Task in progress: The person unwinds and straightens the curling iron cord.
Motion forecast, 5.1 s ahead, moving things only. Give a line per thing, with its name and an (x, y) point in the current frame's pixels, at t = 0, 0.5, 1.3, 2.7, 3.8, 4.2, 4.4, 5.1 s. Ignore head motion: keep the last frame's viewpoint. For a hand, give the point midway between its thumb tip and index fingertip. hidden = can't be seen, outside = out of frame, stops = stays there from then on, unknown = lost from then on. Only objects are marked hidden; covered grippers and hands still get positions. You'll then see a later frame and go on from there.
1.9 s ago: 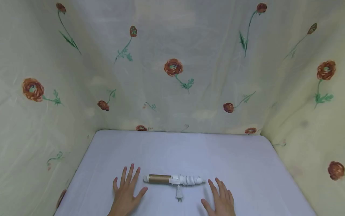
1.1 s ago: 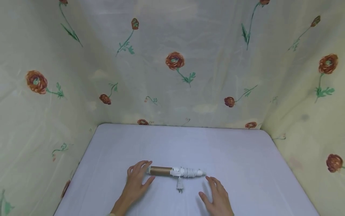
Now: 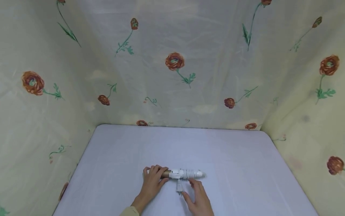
right hand: (191, 179) (185, 174) (185, 171) (195, 159) (190, 177) (184, 182) stops

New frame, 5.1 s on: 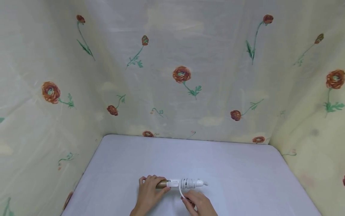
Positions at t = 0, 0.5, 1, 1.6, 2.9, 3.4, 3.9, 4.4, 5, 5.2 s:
white and gold curling iron with cord: (175, 183) (174, 184) (172, 187) (174, 191) (178, 184) (176, 181) (176, 180) (176, 183) stops
right hand: (188, 193) (189, 187) (192, 179) (199, 173) (199, 189) (189, 191) (185, 189) (186, 190) (188, 189) (189, 188)

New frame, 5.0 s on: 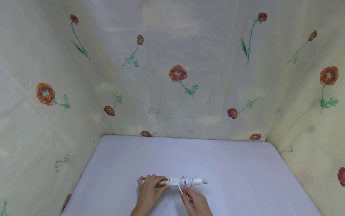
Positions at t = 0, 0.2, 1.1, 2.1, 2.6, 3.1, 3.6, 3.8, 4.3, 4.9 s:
white and gold curling iron with cord: (174, 182) (174, 182) (174, 184) (174, 190) (175, 195) (176, 194) (176, 190) (176, 189) (173, 185) (172, 184)
left hand: (175, 178) (175, 178) (176, 179) (175, 184) (175, 188) (175, 187) (176, 185) (176, 184) (174, 181) (172, 179)
right hand: (186, 187) (187, 186) (191, 181) (195, 174) (197, 176) (195, 183) (195, 191) (194, 191) (193, 197) (192, 205)

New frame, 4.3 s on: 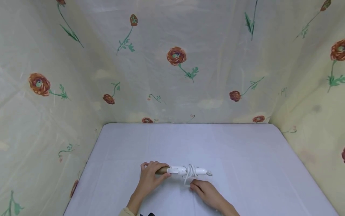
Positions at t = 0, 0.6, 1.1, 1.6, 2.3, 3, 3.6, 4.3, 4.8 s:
right hand: (195, 181) (194, 188) (196, 188) (198, 184) (201, 173) (204, 163) (207, 161) (205, 167) (197, 167)

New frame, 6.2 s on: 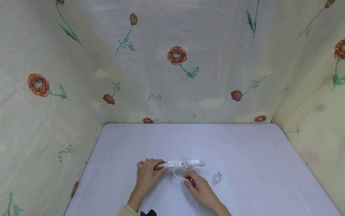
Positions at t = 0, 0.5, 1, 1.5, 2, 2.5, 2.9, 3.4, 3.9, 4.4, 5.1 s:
white and gold curling iron with cord: (172, 164) (172, 165) (173, 166) (172, 167) (173, 169) (174, 172) (175, 174) (176, 172) (175, 169) (172, 165) (174, 166)
right hand: (189, 174) (191, 177) (193, 174) (195, 169) (199, 162) (202, 152) (204, 152) (204, 154) (203, 167) (198, 176) (187, 175)

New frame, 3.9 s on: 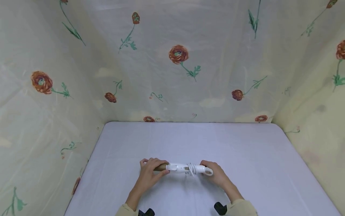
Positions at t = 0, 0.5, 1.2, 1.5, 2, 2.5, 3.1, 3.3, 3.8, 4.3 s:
right hand: (204, 166) (199, 175) (188, 174) (184, 172) (185, 174) (186, 177) (189, 175) (190, 174) (195, 164) (198, 160)

